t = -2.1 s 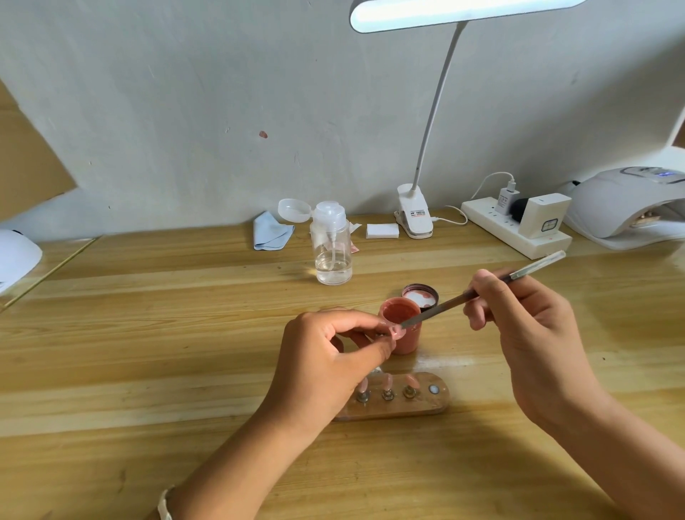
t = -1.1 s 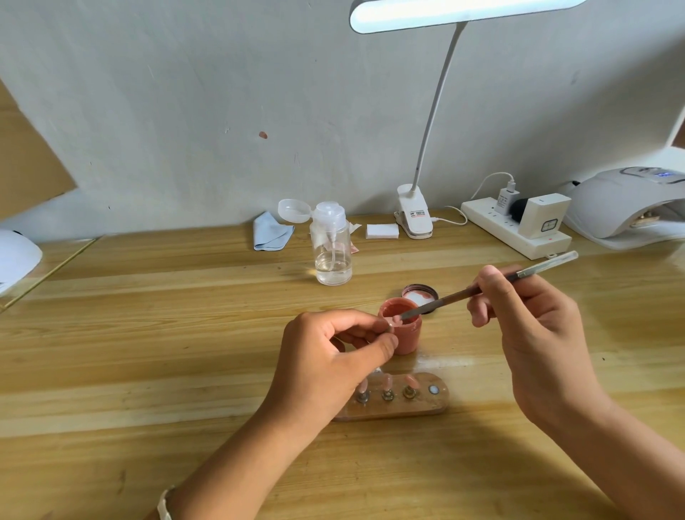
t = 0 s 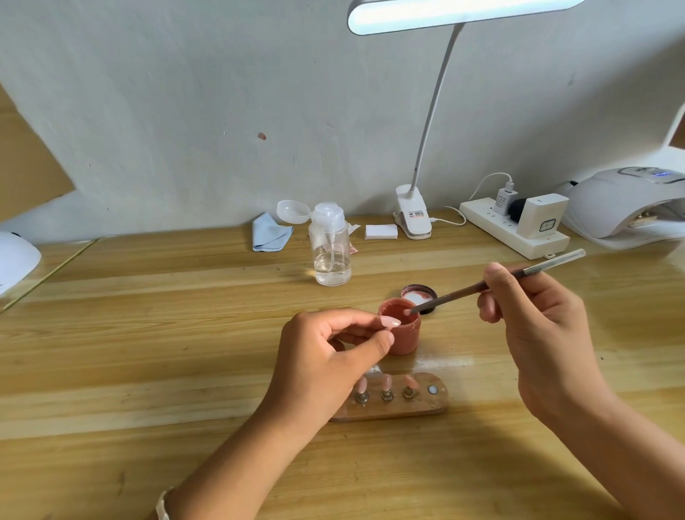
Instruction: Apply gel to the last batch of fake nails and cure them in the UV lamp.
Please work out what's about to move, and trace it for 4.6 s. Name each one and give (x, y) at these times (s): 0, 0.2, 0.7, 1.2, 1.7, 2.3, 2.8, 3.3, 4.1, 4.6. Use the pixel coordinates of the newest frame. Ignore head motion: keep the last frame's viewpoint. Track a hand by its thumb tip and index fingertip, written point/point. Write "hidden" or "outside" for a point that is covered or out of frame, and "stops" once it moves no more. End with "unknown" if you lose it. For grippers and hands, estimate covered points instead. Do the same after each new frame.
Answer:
nail gel brush: (496, 282) (495, 282) (475, 291) (480, 289) (490, 286) (494, 284) (484, 282) (490, 297) (499, 308) (510, 308)
fake nail on metal stand: (390, 323) (386, 325) (393, 334) (392, 332) (390, 328) (386, 321) (379, 312) (377, 311) (383, 319) (382, 317)
left hand: (391, 333)/(394, 318) (389, 338)/(392, 325) (394, 338)/(393, 324) (391, 337)/(394, 325) (388, 337)/(393, 324) (388, 334)/(391, 322) (381, 324)/(388, 319) (379, 320)/(385, 316) (386, 326)/(386, 319) (386, 326)/(391, 321)
right hand: (490, 264)/(484, 287) (491, 262)/(483, 285) (478, 275)/(461, 302) (483, 272)/(470, 302) (486, 264)/(481, 293) (490, 263)/(481, 289) (475, 272)/(462, 287) (468, 297)/(457, 307) (477, 297)/(455, 300) (483, 296)/(463, 303)

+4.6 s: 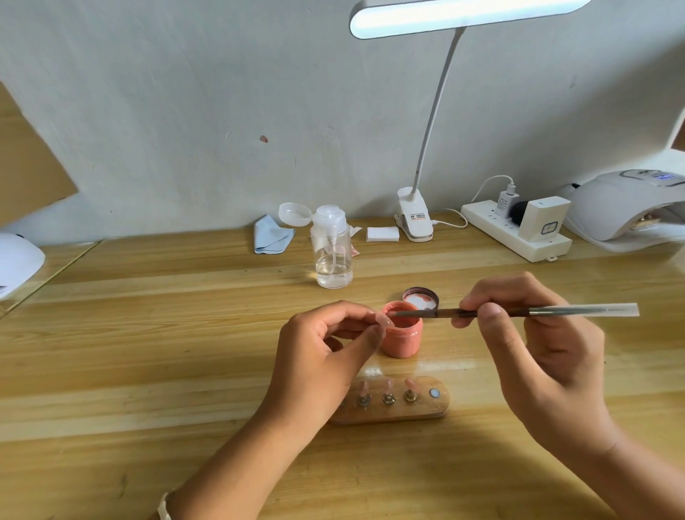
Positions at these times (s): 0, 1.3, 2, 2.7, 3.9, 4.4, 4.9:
nail gel brush: (512, 312) (511, 317) (508, 313) (497, 322) (500, 313) (501, 312) (550, 283)
fake nail on metal stand: (383, 321) (384, 321) (383, 319) (379, 322) (381, 317) (379, 316) (403, 335)
left hand: (387, 329)/(393, 324) (384, 332)/(391, 324) (384, 330)/(389, 324) (385, 333)/(393, 320) (385, 325)/(390, 320) (381, 323)/(388, 319) (416, 345)/(412, 344)
right hand: (485, 300)/(465, 307) (485, 304)/(468, 317) (483, 300)/(462, 308) (469, 311)/(452, 316) (475, 303)/(455, 304) (476, 302)/(456, 309) (523, 269)/(509, 283)

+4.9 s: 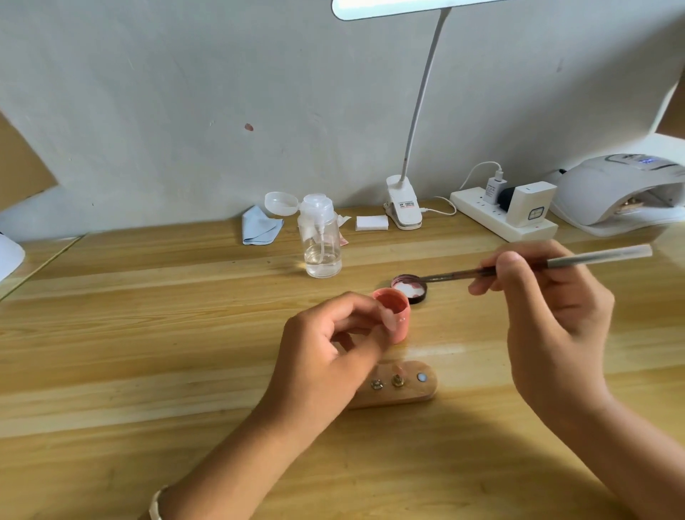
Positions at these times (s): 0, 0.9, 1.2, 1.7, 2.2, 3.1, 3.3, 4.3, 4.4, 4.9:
nail gel brush: (532, 265) (534, 257) (529, 258) (528, 258) (471, 271) (448, 273) (489, 262) (487, 276) stops
fake nail on metal stand: (389, 321) (432, 372) (430, 367) (425, 370) stops
fake nail on metal stand: (398, 375) (398, 375) (398, 375) (398, 375) (400, 374) (362, 301) (363, 302) (374, 306) stops
left hand: (402, 331)/(398, 329) (444, 369)/(425, 374) (442, 369)/(419, 366) (413, 399)/(393, 362) (408, 385)/(398, 377) (371, 310)/(369, 295) (371, 307)/(371, 292) (377, 315)/(373, 307) stops
right hand: (506, 252)/(492, 265) (515, 247)/(501, 259) (512, 248)/(499, 259) (512, 248)/(497, 257) (447, 268)/(440, 283) (426, 273)/(419, 287) (468, 258)/(455, 265) (473, 272)/(456, 279) stops

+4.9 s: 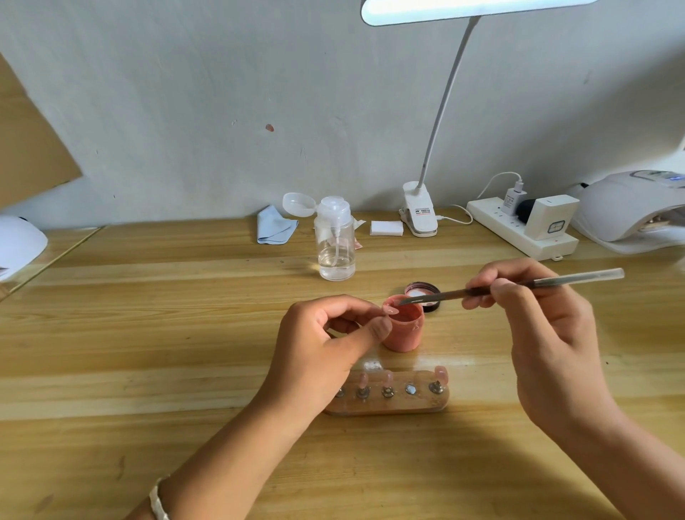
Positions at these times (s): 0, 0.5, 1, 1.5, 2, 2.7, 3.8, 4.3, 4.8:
nail gel brush: (508, 288) (506, 290) (502, 295) (501, 291) (499, 291) (508, 294) (526, 298) (508, 307) (533, 294)
fake nail on metal stand: (390, 311) (390, 311) (387, 312) (389, 312) (385, 312) (386, 315) (388, 317) (385, 314) (414, 363)
left hand: (394, 322)/(389, 315) (393, 323)/(389, 315) (394, 323)/(390, 313) (394, 323)/(390, 311) (392, 322)/(391, 305) (392, 324)/(393, 306) (391, 326)/(395, 314) (390, 326)/(392, 312) (414, 367)/(419, 362)
right hand: (493, 281)/(476, 286) (488, 285)/(467, 289) (487, 288)/(465, 293) (481, 286)/(466, 292) (480, 285)/(463, 292) (488, 282)/(471, 292) (503, 290)/(482, 298) (486, 294)/(463, 300) (509, 287)/(487, 296)

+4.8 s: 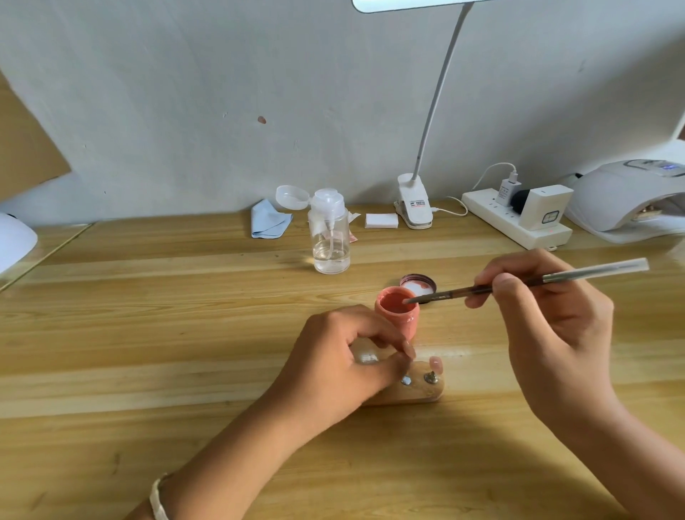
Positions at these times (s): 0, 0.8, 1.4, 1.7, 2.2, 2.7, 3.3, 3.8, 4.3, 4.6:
nail gel brush: (526, 283) (524, 283) (527, 284) (518, 298) (495, 313) (512, 316) (513, 314) (505, 317) (493, 321) (515, 319)
fake nail on metal stand: (409, 354) (404, 375) stops
fake nail on metal stand: (383, 377) (383, 377) (386, 372) (377, 318) (377, 316) (376, 314) (378, 316) stops
left hand: (409, 358)/(413, 353) (402, 398)/(392, 373) (400, 374)/(396, 367) (379, 331)/(384, 327) (382, 327)/(385, 320) (382, 326)/(385, 321) (390, 329)/(388, 321) (382, 333)/(387, 325) stops
right hand: (502, 277)/(480, 285) (499, 276)/(479, 284) (506, 277)/(483, 280) (493, 292)/(469, 287) (471, 314)/(444, 306) (484, 319)/(457, 314) (487, 317)/(459, 312) (480, 318)/(452, 310) (468, 319)/(442, 313) (484, 318)/(457, 313)

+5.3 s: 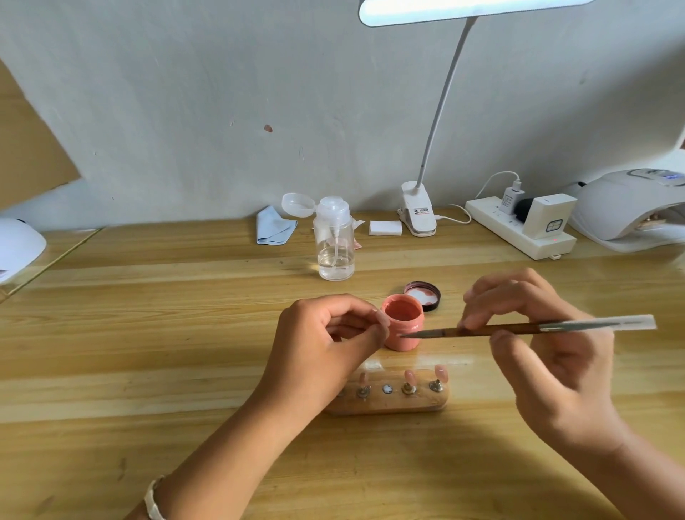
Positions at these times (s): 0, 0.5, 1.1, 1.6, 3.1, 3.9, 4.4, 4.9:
nail gel brush: (527, 328) (531, 318) (531, 312) (524, 316) (498, 312) (497, 312) (500, 306) (514, 301)
fake nail on metal stand: (383, 321) (383, 328) (393, 383) (387, 386) stops
fake nail on metal stand: (363, 387) (363, 387) (363, 387) (363, 387) (385, 333) stops
left hand: (388, 330)/(393, 325) (388, 342)/(393, 337) (402, 395)/(404, 387) (362, 407)/(374, 382) (383, 345)/(396, 334) (384, 350)/(387, 345) stops
right hand: (495, 326)/(469, 325) (502, 319)/(475, 315) (506, 311)/(479, 310) (499, 315)/(473, 317) (478, 305)/(459, 313) (476, 301)/(457, 312) (483, 298)/(461, 310) (493, 293)/(470, 307)

